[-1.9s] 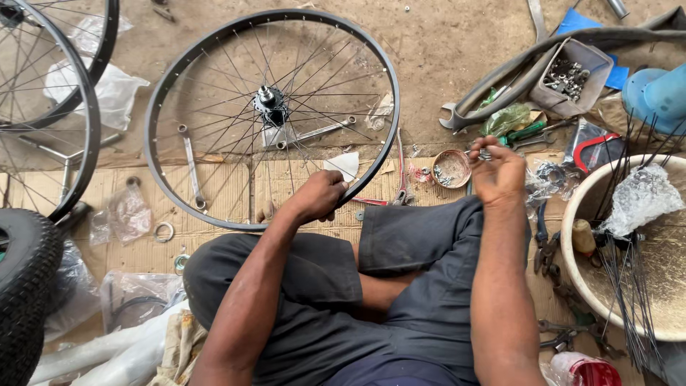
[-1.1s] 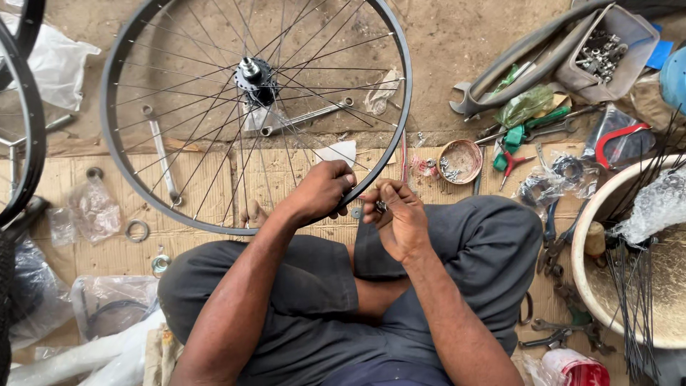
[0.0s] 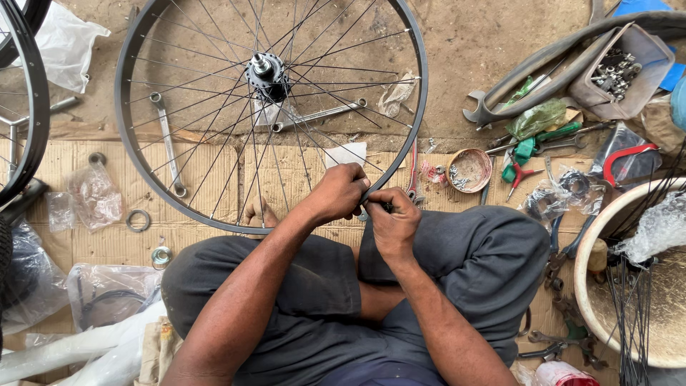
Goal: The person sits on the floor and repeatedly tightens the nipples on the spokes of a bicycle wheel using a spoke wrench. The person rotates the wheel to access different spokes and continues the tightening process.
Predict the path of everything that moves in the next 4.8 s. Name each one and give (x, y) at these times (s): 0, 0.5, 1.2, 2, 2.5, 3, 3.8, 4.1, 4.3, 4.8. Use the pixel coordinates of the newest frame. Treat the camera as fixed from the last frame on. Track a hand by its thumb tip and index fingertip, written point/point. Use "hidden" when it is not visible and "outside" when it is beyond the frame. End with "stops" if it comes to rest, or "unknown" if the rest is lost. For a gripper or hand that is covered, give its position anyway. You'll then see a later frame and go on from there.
left hand: (367, 179)/(364, 190) (364, 180)/(363, 187) (363, 177)/(353, 186) (361, 177)/(354, 183) (361, 177)/(352, 181) (363, 180)/(357, 188) (361, 182)/(351, 192) (313, 210)/(296, 212) (295, 180)/(275, 175) (302, 106)/(301, 102)
right hand: (369, 200)/(370, 199) (369, 193)/(373, 187) (365, 192)/(368, 187) (363, 195)/(367, 191) (365, 192)/(367, 189) (365, 193)/(368, 190) (421, 171)/(419, 168) (418, 170)/(416, 163) (414, 167)/(413, 161) (404, 167)/(403, 168)

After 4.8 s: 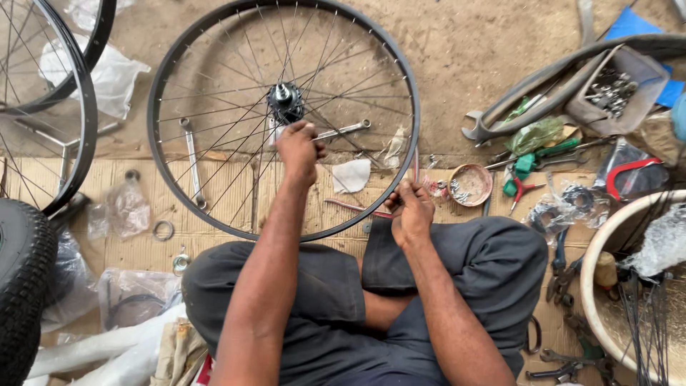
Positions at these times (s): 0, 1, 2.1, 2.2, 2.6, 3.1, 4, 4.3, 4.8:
left hand: (310, 128)/(309, 124) (315, 149)/(320, 151) (319, 222)/(311, 220) (324, 220)/(317, 219) (356, 185)/(351, 188) (359, 187)/(352, 190) (365, 195)/(357, 198) stops
right hand: (406, 183)/(405, 184) (403, 187)/(406, 185) (410, 173)/(411, 169) (418, 172)/(420, 169) (368, 210)/(370, 205) (362, 210)/(367, 209) (368, 207)/(371, 204) stops

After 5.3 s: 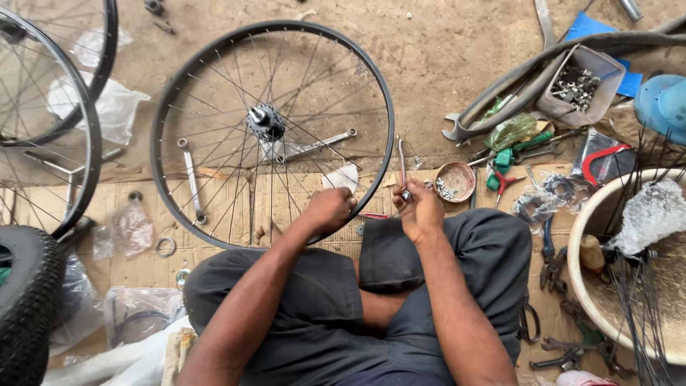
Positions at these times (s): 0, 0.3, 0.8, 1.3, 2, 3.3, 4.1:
black spoked bicycle wheel: (270, 132) (269, 132) (276, 134) (272, 133) (265, 138) (287, 129) (291, 129)
left hand: (354, 199)/(347, 204) (353, 200)/(347, 205) (352, 202)/(343, 207) (338, 213)/(337, 209) (354, 194)/(352, 204) (361, 206)/(357, 210) (365, 203)/(357, 210)
right hand: (412, 185)/(409, 180) (403, 185)/(402, 180) (393, 189)/(391, 184) (368, 206)/(369, 202) (359, 210)/(361, 207) (367, 217)/(371, 215) (367, 216)/(370, 214)

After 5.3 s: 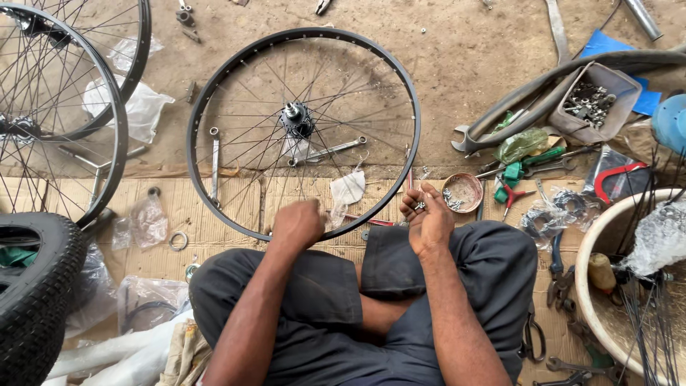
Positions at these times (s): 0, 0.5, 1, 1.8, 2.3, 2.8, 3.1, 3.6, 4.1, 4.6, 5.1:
left hand: (330, 213)/(314, 213) (321, 147)/(312, 136) (311, 162)/(323, 166) (360, 210)/(354, 207) (362, 198)/(357, 201) (364, 195)/(358, 198) (366, 199)/(353, 197) (370, 208)/(363, 210) stops
right hand: (429, 194)/(425, 185) (394, 199)/(396, 200) (404, 188)/(405, 189) (384, 220)/(382, 215) (366, 221)/(369, 220) (367, 219)/(371, 218) (369, 221)/(379, 221) (375, 220)/(377, 217) stops

